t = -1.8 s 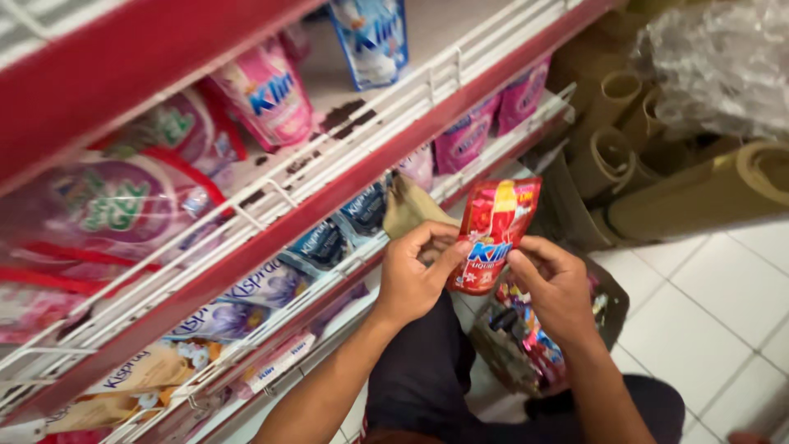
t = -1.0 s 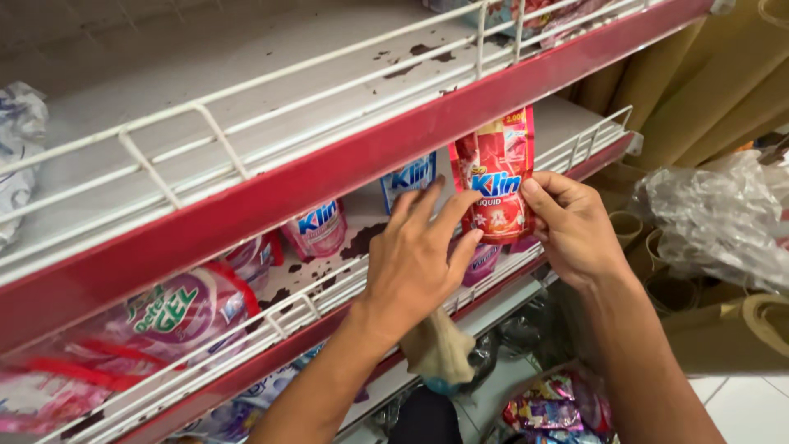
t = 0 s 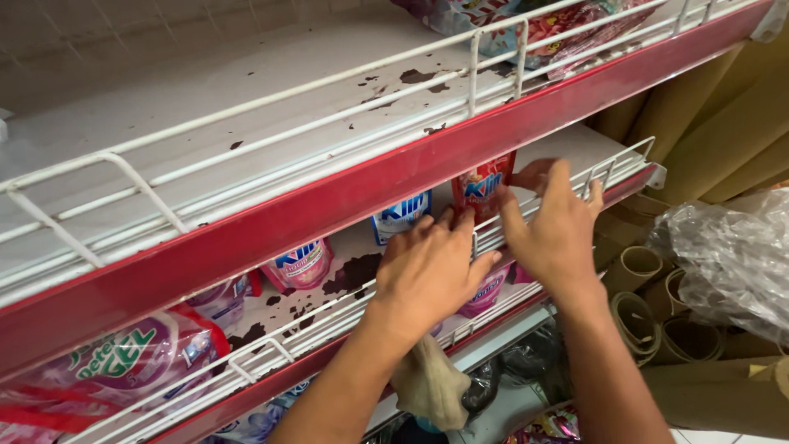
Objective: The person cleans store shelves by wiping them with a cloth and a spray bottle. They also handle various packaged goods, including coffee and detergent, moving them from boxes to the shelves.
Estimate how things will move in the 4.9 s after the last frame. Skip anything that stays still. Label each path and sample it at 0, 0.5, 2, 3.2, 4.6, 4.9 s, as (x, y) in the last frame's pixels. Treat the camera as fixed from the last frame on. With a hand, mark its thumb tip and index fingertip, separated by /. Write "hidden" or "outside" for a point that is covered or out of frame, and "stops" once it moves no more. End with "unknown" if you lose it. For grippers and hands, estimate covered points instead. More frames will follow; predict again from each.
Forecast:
beige cleaning cloth: (432, 385) hidden outside (489, 405) (513, 319) (535, 285)
blue spray bottle: (429, 425) hidden outside outside (453, 402) (485, 391)
left hand: (496, 256)/(466, 216) (494, 360)/(494, 304) outside/(401, 418) (446, 406)/(435, 406) (467, 378)/(464, 365) (499, 359)/(498, 350)
right hand: (501, 192)/(526, 178) (513, 307)/(513, 292) outside/(494, 437) (503, 418)/(502, 402) (505, 344)/(499, 335) (521, 328)/(517, 302)

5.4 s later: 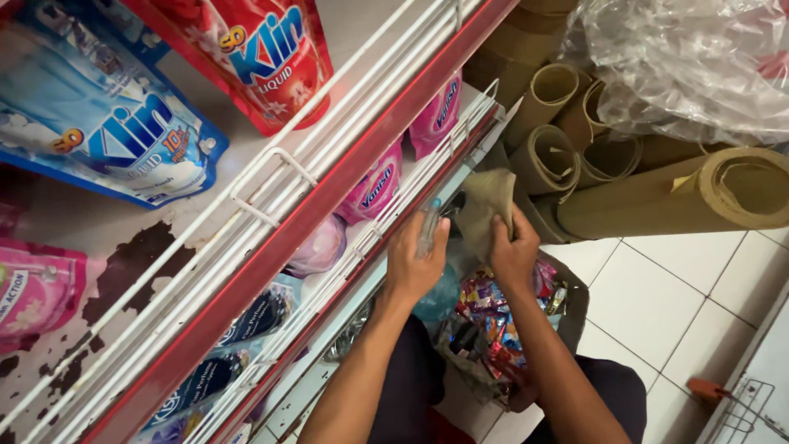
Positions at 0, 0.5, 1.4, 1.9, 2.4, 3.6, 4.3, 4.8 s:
beige cleaning cloth: (486, 207) (446, 176) (438, 164) (380, 234) (355, 280) (306, 328) (306, 340) (275, 365)
blue spray bottle: (434, 274) (416, 246) (411, 269) (362, 349) (320, 397) (296, 437) outside outside
left hand: (445, 221)/(436, 216) (432, 239)/(419, 217) (427, 250)/(416, 239) (370, 325)/(362, 305) (322, 369)/(314, 351) (289, 397)/(286, 381) (260, 437)/(259, 433) outside
right hand: (497, 218)/(500, 199) (425, 202)/(437, 174) (426, 206)/(430, 179) (384, 273)/(374, 245) (365, 307)/(352, 297) (314, 356)/(289, 345) (299, 363)/(287, 343) (272, 399)/(258, 376)

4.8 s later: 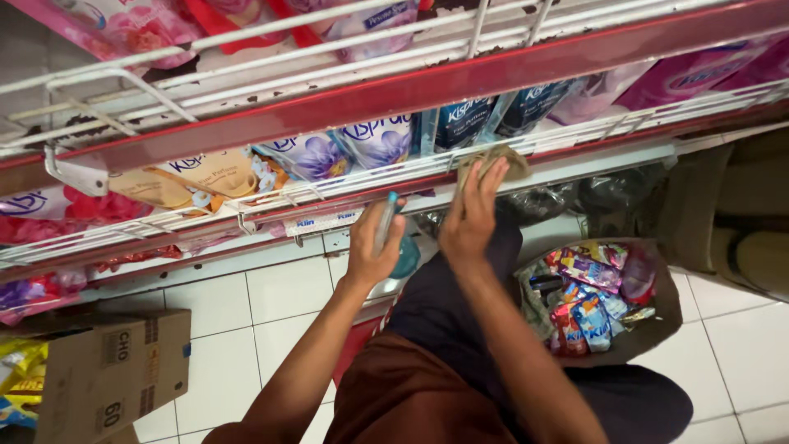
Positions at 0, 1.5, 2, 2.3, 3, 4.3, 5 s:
beige cleaning cloth: (493, 162) (367, 198) (431, 180) (319, 203) (355, 194) (356, 189) (179, 162)
blue spray bottle: (397, 247) (331, 272) (382, 269) (290, 285) (327, 281) (256, 303) (178, 291)
left hand: (400, 214)/(400, 202) (325, 243)/(326, 229) (385, 236)/(386, 213) (273, 254)/(270, 236) (312, 247)/(310, 229) (234, 252)/(255, 233) (128, 234)/(152, 217)
right hand: (461, 189)/(476, 160) (361, 227)/(338, 214) (417, 221)/(396, 197) (328, 233)/(291, 225) (365, 224)/(325, 216) (390, 202)/(382, 179) (200, 187)/(94, 136)

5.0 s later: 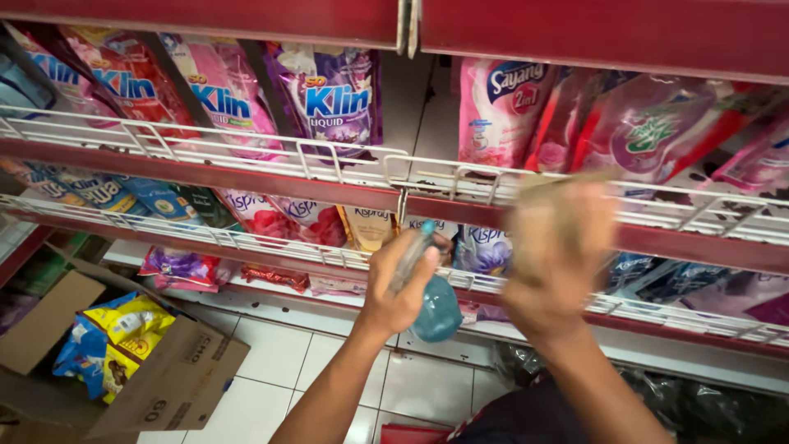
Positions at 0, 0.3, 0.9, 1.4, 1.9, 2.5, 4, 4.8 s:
beige cleaning cloth: (557, 222) (494, 211) (471, 188) (706, 239) outside (610, 230) outside outside
blue spray bottle: (432, 298) (413, 283) (429, 288) (529, 329) (568, 331) (527, 291) outside outside
left hand: (432, 250)/(438, 246) (407, 258)/(407, 236) (426, 268)/(424, 242) (571, 271)/(562, 268) (607, 276)/(602, 277) (532, 273)/(528, 249) outside outside
right hand: (531, 238)/(552, 198) (485, 254)/(462, 223) (437, 233)/(419, 195) (714, 274)/(682, 253) outside (583, 253)/(571, 230) outside outside

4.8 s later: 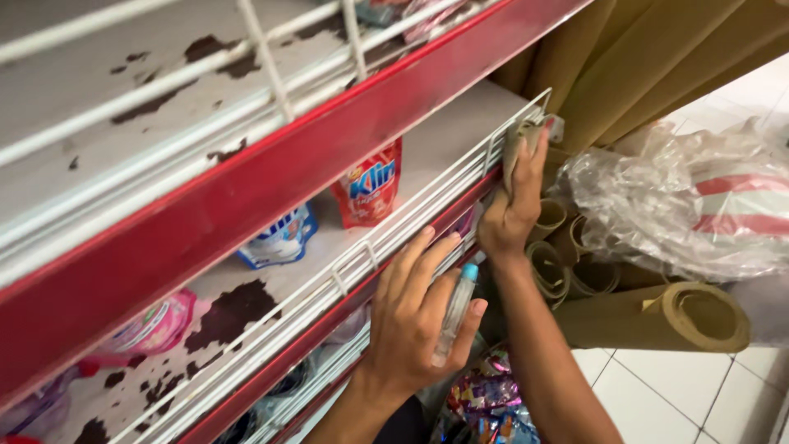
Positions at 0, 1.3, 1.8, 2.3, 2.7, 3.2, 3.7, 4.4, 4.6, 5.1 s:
beige cleaning cloth: (524, 146) (471, 198) (499, 176) (458, 219) (469, 343) (450, 375) (452, 416) (430, 406) (438, 393) (444, 395)
blue spray bottle: (456, 318) (444, 301) (457, 303) (419, 363) (422, 403) (401, 385) (398, 410) (385, 378) (393, 368) (389, 368)
left hand: (482, 304)/(458, 272) (494, 281)/(474, 253) (507, 275)/(482, 249) (445, 348)/(423, 313) (426, 376)/(418, 359) (410, 398)/(377, 356) (410, 421)/(379, 379) (368, 377)/(335, 352) (372, 374)/(337, 336) (386, 420)/(355, 381)
right hand: (506, 175)/(516, 141) (447, 231)/(448, 207) (482, 197)/(486, 166) (439, 252)/(428, 229) (488, 354)/(478, 326) (457, 398)/(458, 368) (460, 430)/(463, 415) (442, 428)/(442, 410) (446, 415)/(449, 401) (449, 422)/(453, 404)

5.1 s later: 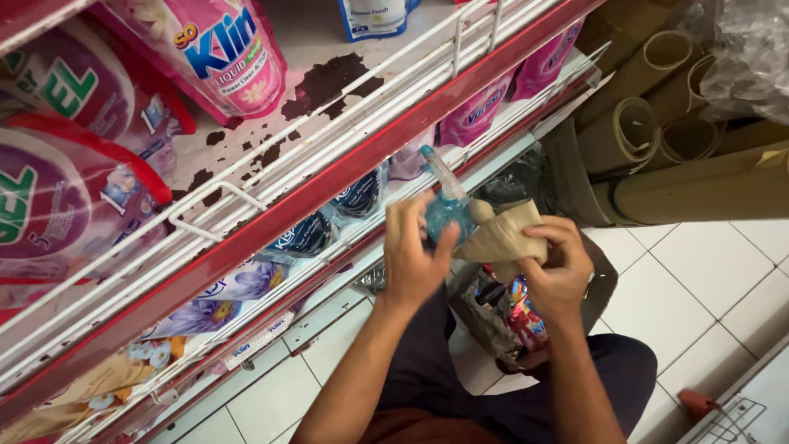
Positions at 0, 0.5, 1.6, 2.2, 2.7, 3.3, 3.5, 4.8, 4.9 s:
beige cleaning cloth: (505, 237) (446, 174) (441, 188) stops
blue spray bottle: (448, 212) (447, 235) (447, 235) (447, 235) (447, 235) (447, 235) (447, 235) (447, 235) hidden
green checkered cloth: (491, 328) (491, 328) (492, 309) (482, 313) (348, 330) outside outside (438, 86) (498, 47)
small black device with blue light: (489, 295) (489, 295) (489, 295) (523, 302) hidden hidden hidden (487, 291) (487, 291)
left hand: (463, 235)/(434, 195) (420, 199)/(400, 171) (480, 326)/(492, 296) (473, 326)/(473, 308) (331, 375)/(322, 344) outside outside (377, 202)/(373, 178) (415, 181)/(415, 149)
right hand: (519, 250)/(529, 231) (469, 191)/(488, 151) (510, 326)/(515, 316) (543, 305)/(549, 297) (370, 341)/(356, 317) outside outside (431, 106)/(430, 81) (484, 48)/(505, 10)

